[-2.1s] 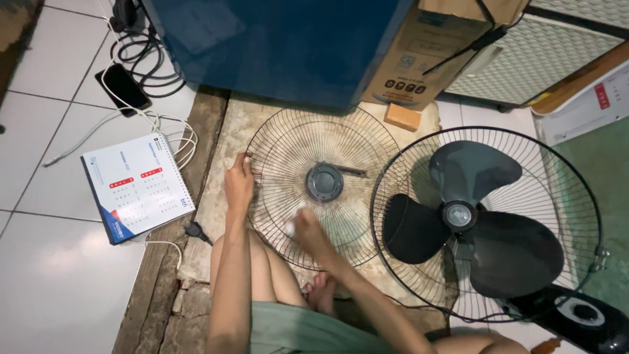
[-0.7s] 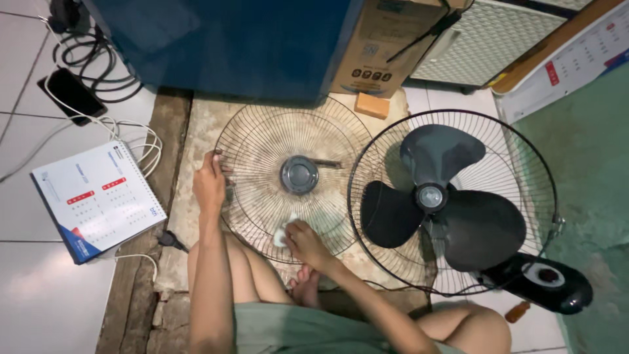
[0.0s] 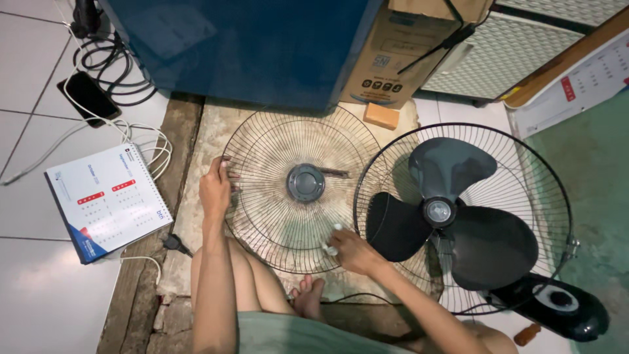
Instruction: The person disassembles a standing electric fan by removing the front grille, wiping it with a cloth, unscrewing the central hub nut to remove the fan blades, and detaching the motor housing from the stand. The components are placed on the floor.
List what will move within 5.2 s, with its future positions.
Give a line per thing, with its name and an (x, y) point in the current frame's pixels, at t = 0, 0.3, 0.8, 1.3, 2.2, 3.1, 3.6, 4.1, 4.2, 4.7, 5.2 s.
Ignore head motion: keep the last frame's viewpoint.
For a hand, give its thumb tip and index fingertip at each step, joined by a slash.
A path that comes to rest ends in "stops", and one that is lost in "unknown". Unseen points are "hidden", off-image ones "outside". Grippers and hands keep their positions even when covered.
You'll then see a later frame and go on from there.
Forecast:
white wiping cloth: (331, 246) (336, 189) (285, 141) (311, 131) (301, 131) (264, 182) (322, 213) (305, 216) (294, 230) (273, 212) (424, 255)
right hand: (337, 256)/(332, 247) (346, 186)/(347, 175) (285, 159)/(279, 150) (317, 140)/(316, 132) (306, 142)/(309, 129) (273, 183)/(263, 181) (334, 223)/(330, 217) (315, 223)/(311, 221) (303, 234)/(300, 231) (285, 217)/(280, 213) (429, 260)/(426, 251)

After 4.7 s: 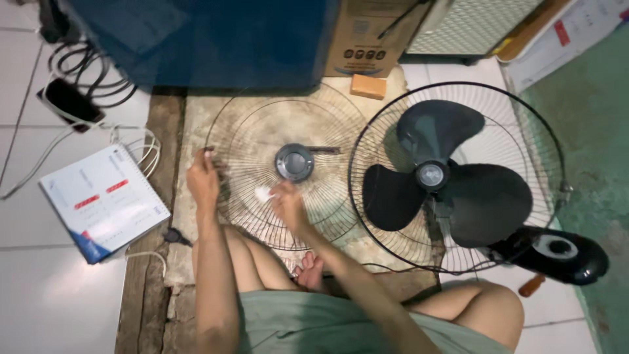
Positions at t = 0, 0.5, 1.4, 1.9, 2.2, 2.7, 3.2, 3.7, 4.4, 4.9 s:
white wiping cloth: (263, 194) (412, 218) (529, 283) (555, 304) stops
round grey hub nut: (429, 174) (429, 174) (429, 174) (429, 174) (429, 174) (436, 166) (451, 178) (457, 183) (457, 185) (466, 185)
black three-blade fan propeller: (430, 176) (430, 176) (430, 176) (430, 176) (430, 176) (436, 167) (448, 178) (453, 184) (455, 186) (464, 187)
round wire front grille: (294, 163) (303, 163) (309, 161) (313, 166) stops
left hand: (206, 154)/(209, 151) (213, 154)/(208, 155) (222, 172)/(219, 173) (263, 152)/(246, 140) (404, 183)/(404, 174) (418, 176)/(417, 156) (426, 192)/(428, 172) (428, 188)/(432, 173) (434, 185)/(438, 168) (442, 190)/(443, 172)
right hand: (277, 197)/(271, 194) (421, 224)/(417, 216) (535, 293)/(534, 289) (613, 264)/(613, 260) (471, 176)/(471, 169) (433, 175)/(449, 161) (452, 189)/(464, 179) (457, 192)/(473, 181) (461, 193)/(475, 185) (467, 195)/(480, 187)

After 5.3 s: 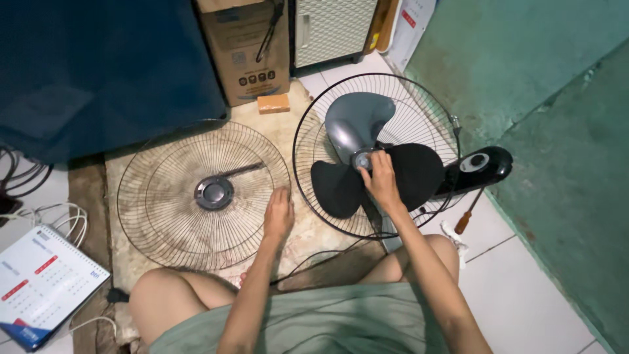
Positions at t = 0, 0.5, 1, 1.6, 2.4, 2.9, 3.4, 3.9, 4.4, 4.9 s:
left hand: (291, 201)/(288, 186) (330, 170)/(326, 158) (347, 156)/(348, 162) (349, 154)/(346, 158) (346, 154)/(345, 158) (347, 155)/(346, 159) (348, 156)/(346, 157) (348, 157)/(346, 157) (348, 161)/(347, 160) (348, 163)/(348, 158)
right hand: (361, 167)/(368, 157) (359, 168)/(368, 153) (358, 167)/(363, 154) (364, 170)/(360, 155) (357, 175)/(366, 152) (367, 175)/(370, 160) (359, 186)/(366, 165) (359, 179)/(367, 156) (365, 174)/(369, 154) (361, 173)/(351, 148)

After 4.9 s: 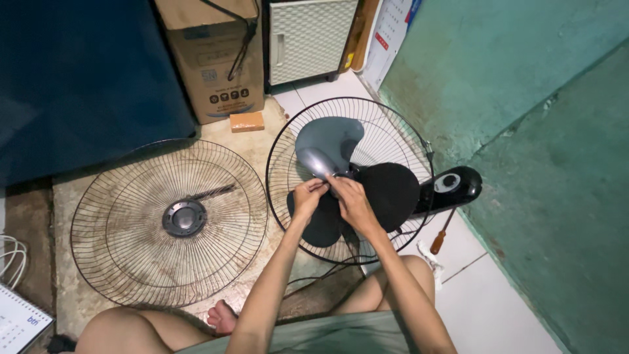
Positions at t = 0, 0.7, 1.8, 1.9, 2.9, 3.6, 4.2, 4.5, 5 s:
right hand: (341, 197)/(330, 173) (339, 196)/(337, 174) (348, 200)/(348, 179) (346, 199)/(344, 176) (352, 206)/(353, 187) (349, 201)/(350, 181) (351, 203)/(351, 184) (347, 206)/(347, 185) (340, 197)/(336, 178)

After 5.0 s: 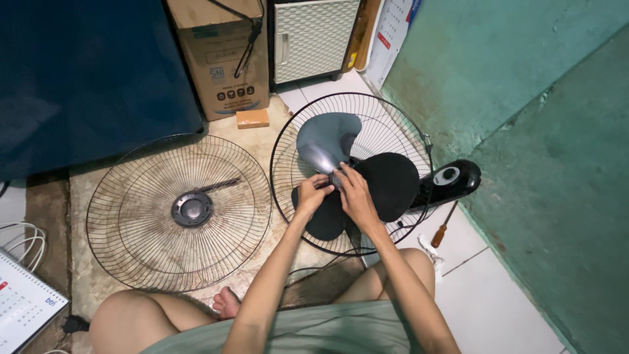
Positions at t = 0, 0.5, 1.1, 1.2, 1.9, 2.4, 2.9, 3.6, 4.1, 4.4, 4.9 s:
round grey hub nut: (338, 179) (342, 180) (340, 180) (341, 180) (338, 183) (223, 201) (191, 201) (187, 204) (196, 204) stops
left hand: (332, 188)/(328, 177) (332, 188)/(329, 178) (332, 187)/(328, 177) (333, 188)/(329, 177) (333, 190)/(330, 179) (337, 199)/(328, 175) (333, 208)/(326, 177) (332, 206)/(325, 178) (324, 190)/(318, 175) (324, 167)/(324, 169) (321, 166)/(323, 173)
right hand: (341, 190)/(337, 170) (340, 188)/(349, 178) (342, 195)/(347, 174) (341, 194)/(344, 174) (337, 193)/(340, 178) (224, 209)/(221, 193) (194, 206)/(190, 194) (200, 203)/(195, 191) (391, 181)/(395, 173) (401, 186)/(416, 174) (406, 183)/(425, 169)

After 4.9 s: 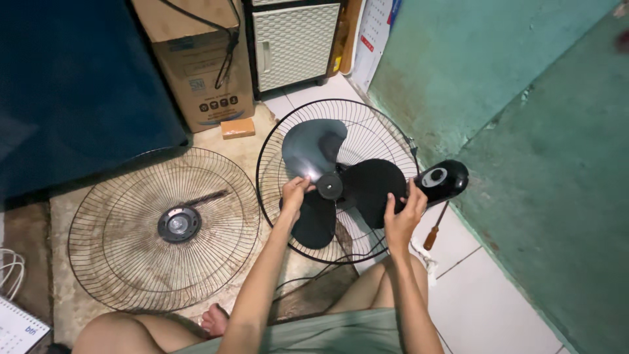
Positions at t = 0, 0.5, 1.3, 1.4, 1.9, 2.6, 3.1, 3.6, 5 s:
black three-blade fan propeller: (329, 185) (327, 188) (323, 189) (318, 191) (257, 191) (165, 224) (166, 227) (168, 226) (172, 221)
left hand: (308, 177)/(311, 185) (308, 175)/(311, 181) (303, 176)/(303, 182) (298, 175)/(298, 181) (181, 210)/(163, 197) (96, 258)/(87, 250) (106, 257)/(98, 249) (115, 255)/(102, 245) (332, 193)/(330, 181)
right hand: (392, 195)/(410, 180) (401, 192)/(406, 188) (409, 194)/(408, 189) (404, 194)/(401, 192) (351, 188)/(352, 182) (245, 205)/(251, 202) (242, 210)/(246, 206) (243, 212)/(245, 203) (338, 199)/(337, 170)

